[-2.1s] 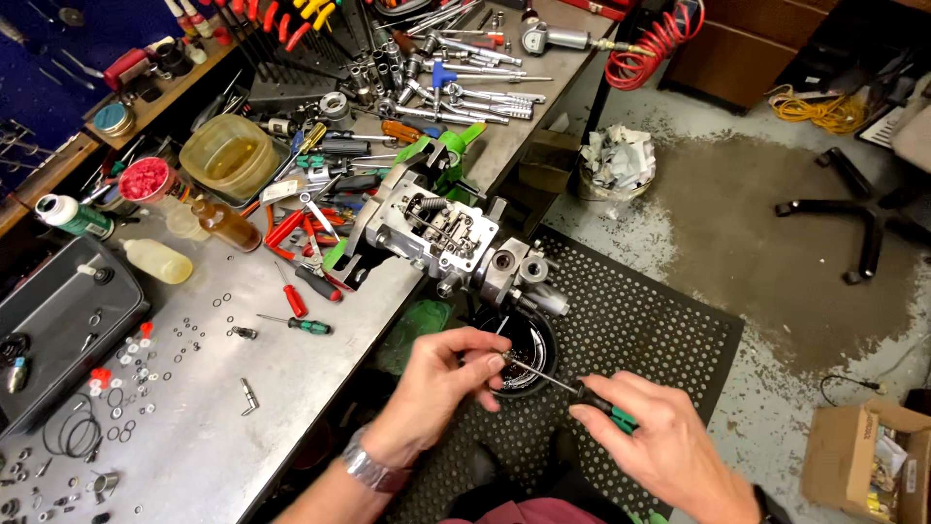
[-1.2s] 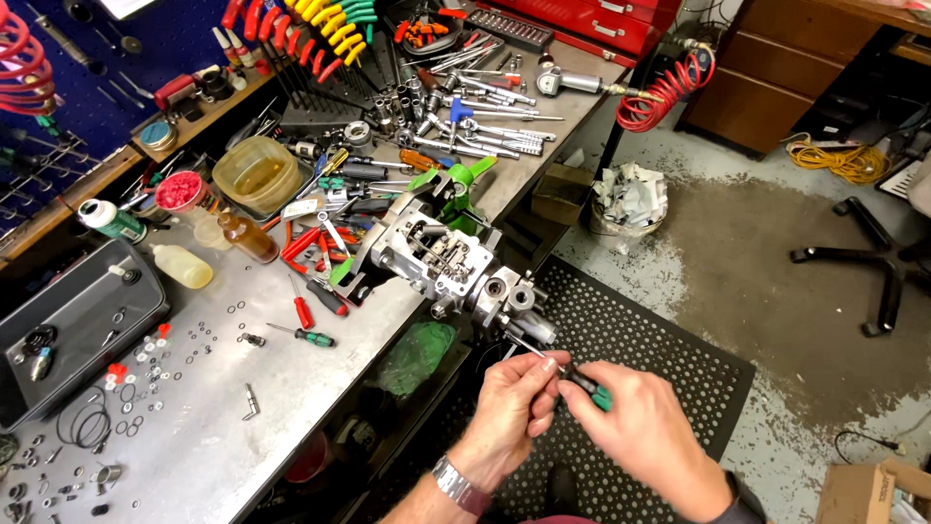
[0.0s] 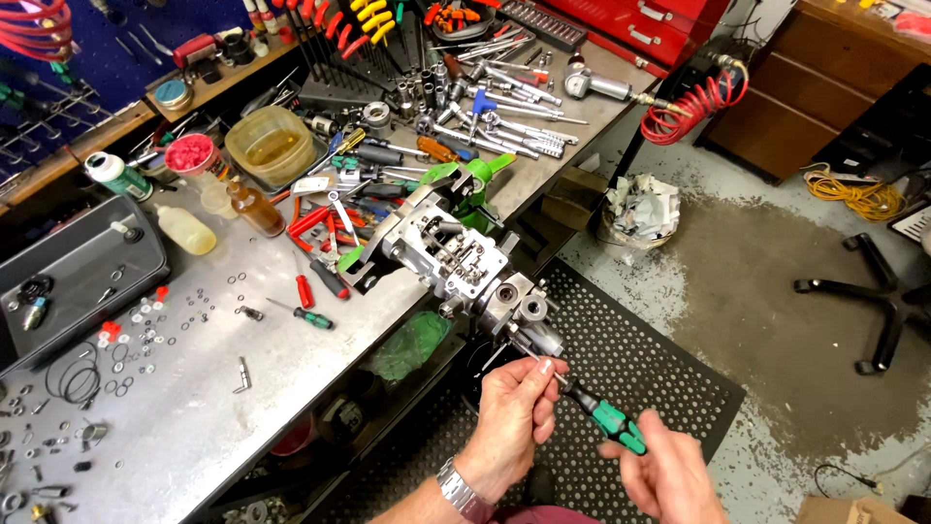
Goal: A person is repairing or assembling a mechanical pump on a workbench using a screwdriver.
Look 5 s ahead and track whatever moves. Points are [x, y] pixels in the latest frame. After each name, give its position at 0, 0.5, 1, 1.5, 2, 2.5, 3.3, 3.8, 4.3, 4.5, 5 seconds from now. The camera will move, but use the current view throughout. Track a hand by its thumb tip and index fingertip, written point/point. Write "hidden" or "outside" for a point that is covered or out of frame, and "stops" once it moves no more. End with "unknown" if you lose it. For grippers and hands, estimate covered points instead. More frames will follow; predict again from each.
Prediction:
green and black long-shaft screwdriver: [585, 400] [583, 395] [586, 397] [583, 398] [583, 396] [582, 395] [569, 389] [595, 444] [596, 453] [611, 452] [585, 362]
left hand: [553, 362]/[568, 370] [549, 358]/[565, 369] [553, 361]/[566, 371] [550, 362]/[558, 372] [545, 360]/[557, 367] [553, 363]/[556, 376] [523, 363]/[532, 383] [528, 385]/[537, 389] [540, 402]/[541, 408] [563, 386]/[568, 395] [587, 367]/[579, 348]
right hand: [629, 436]/[640, 460] [621, 443]/[632, 432] [639, 415]/[645, 464] [635, 433]/[642, 462] [623, 440]/[630, 421] [612, 438]/[614, 415] [550, 396]/[582, 408] [590, 461]/[619, 459] [591, 470]/[617, 447] [614, 457]/[611, 460] [612, 377]/[602, 368]

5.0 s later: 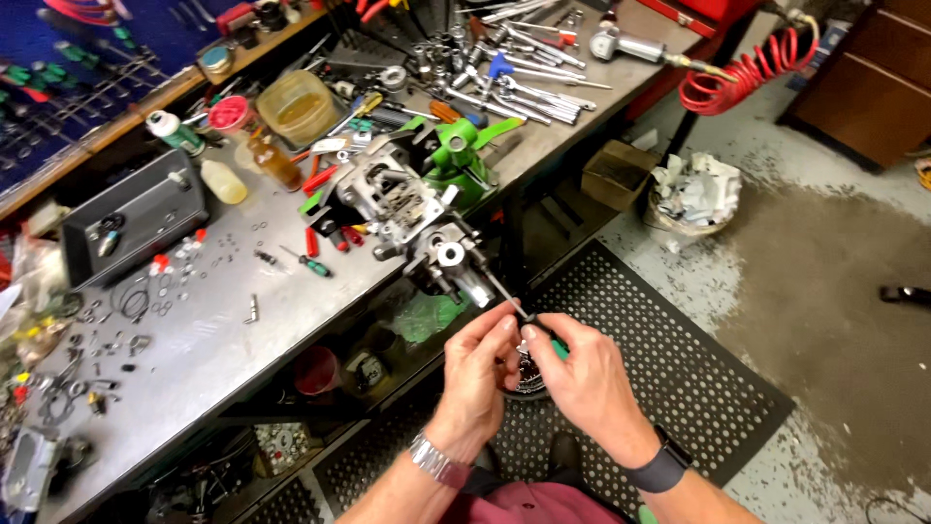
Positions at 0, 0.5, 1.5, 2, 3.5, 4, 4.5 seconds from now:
green cloth rag: hidden outside outside hidden hidden [616, 363] [625, 376]
left hand: [513, 320]/[518, 303] [508, 324]/[510, 294] [522, 294]/[543, 299] [523, 306]/[531, 318] [602, 396]/[599, 399] [639, 322]/[613, 314] [571, 379]/[571, 390]
right hand: [529, 330]/[536, 325] [517, 320]/[525, 315] [581, 336]/[571, 313] [548, 383]/[565, 348] [559, 312]/[535, 322] [634, 367]/[620, 362] [647, 364]/[666, 356]

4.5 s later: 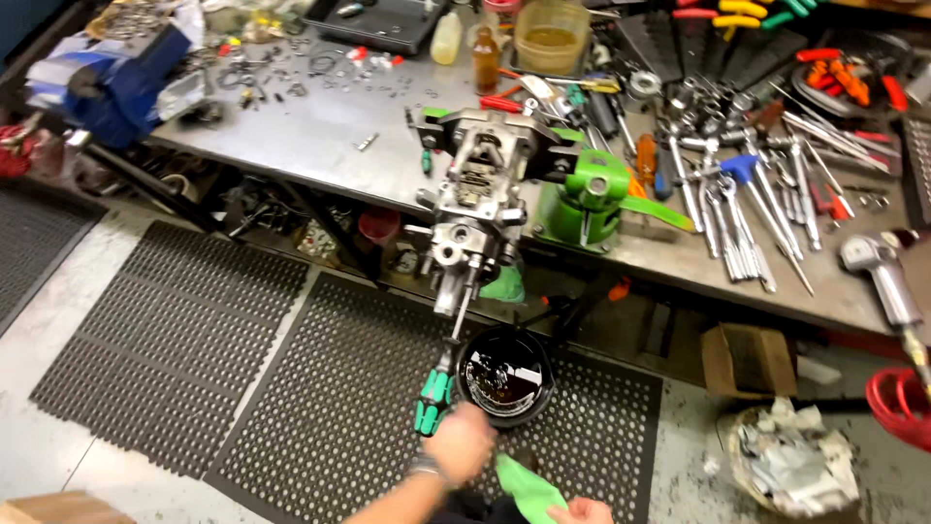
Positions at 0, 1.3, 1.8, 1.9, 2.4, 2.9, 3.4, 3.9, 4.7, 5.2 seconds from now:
green and black long-shaft screwdriver: [444, 365] [450, 375] [456, 365] [452, 368] [457, 368] [445, 367] [456, 375] [446, 415] [468, 312] [473, 318]
green cloth rag: [531, 491] hidden hidden hidden hidden hidden hidden hidden hidden [614, 437]
left hand: [484, 440]/[475, 446] [450, 407]/[415, 380] [467, 403]/[450, 376] [435, 393]/[424, 373] [468, 397]/[450, 372] [436, 393]/[435, 382] [469, 395]/[439, 381] [464, 414]/[374, 366] [475, 429]/[395, 344] [435, 419]/[413, 347]
right hand: [553, 507]/[573, 523] [438, 348]/[443, 365] [438, 337]/[449, 360] [439, 345]/[445, 361] [442, 347]/[452, 360] [455, 352]/[434, 355] [443, 346]/[452, 366] [441, 413]/[452, 396] [431, 413]/[396, 403] [439, 437]/[419, 431]

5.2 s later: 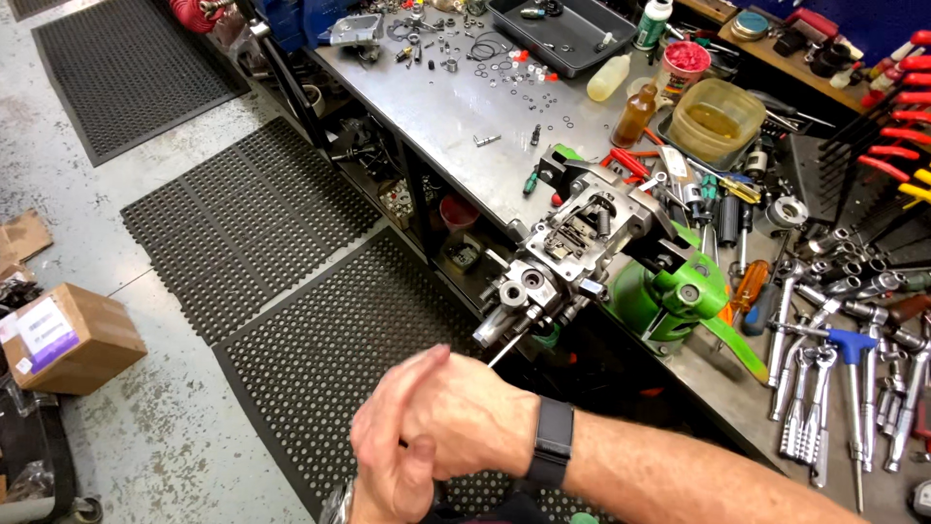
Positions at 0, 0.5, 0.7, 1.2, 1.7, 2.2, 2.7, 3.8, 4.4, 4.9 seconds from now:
green and black long-shaft screwdriver: [499, 357] [492, 351] [491, 352] [494, 342] [481, 351] [440, 326] [436, 320] [448, 316] [452, 314] [454, 310]
left hand: [420, 442]/[433, 359] [404, 408]/[432, 354] [381, 372]/[417, 346] [428, 440]/[419, 347] [384, 421]/[422, 359] [352, 386]/[382, 337] [343, 378]/[377, 330] [370, 382]/[384, 320] [386, 398]/[384, 312] [387, 380]/[396, 311]
right hand: [414, 443]/[400, 427] [416, 429]/[405, 419] [420, 424]/[420, 410] [429, 435]/[414, 422] [425, 428]/[422, 418] [374, 419]/[365, 400] [369, 392]/[367, 378] [395, 391]/[403, 368] [397, 393]/[399, 365] [390, 394]/[402, 375]

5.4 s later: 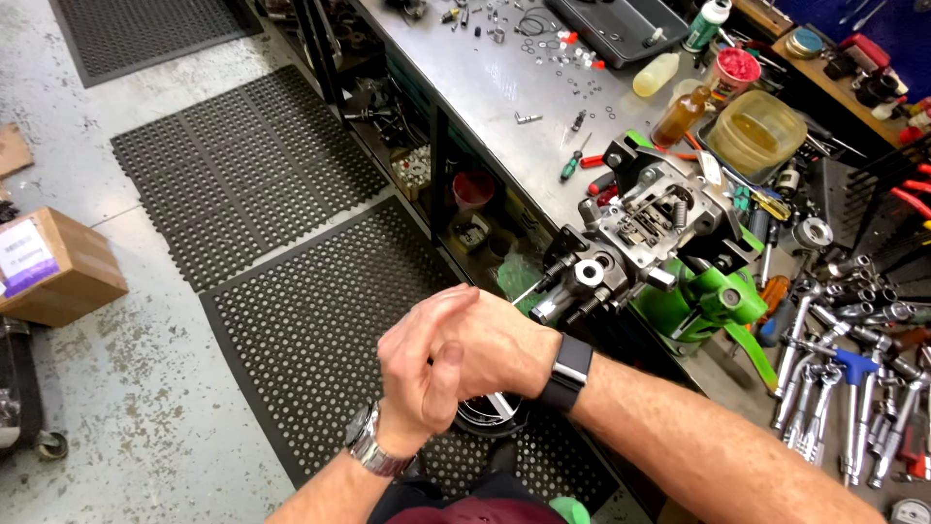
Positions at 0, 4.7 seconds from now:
green and black long-shaft screwdriver: [521, 297] [515, 107]
left hand: [452, 344]/[473, 298] [525, 393]/[519, 391]
right hand: [431, 368]/[425, 350] [849, 408]/[834, 391]

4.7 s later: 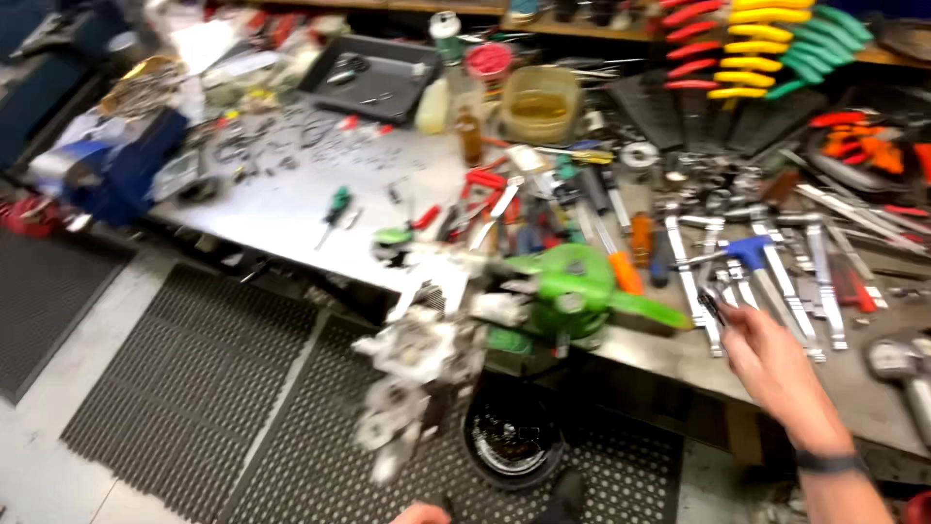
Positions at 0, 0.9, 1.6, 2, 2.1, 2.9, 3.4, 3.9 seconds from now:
chrome ratchet wrench: [716, 310] outside outside outside [411, 522] outside outside outside
left hand: [457, 513]/[452, 514] outside/[359, 508] outside/[388, 506] outside/[388, 500] outside/[390, 497] [377, 523]/[386, 501] outside/[387, 498] outside
right hand: [723, 338]/[709, 321] outside outside outside/[407, 514] [391, 519]/[408, 511] [386, 522]/outside [388, 523]/outside outside

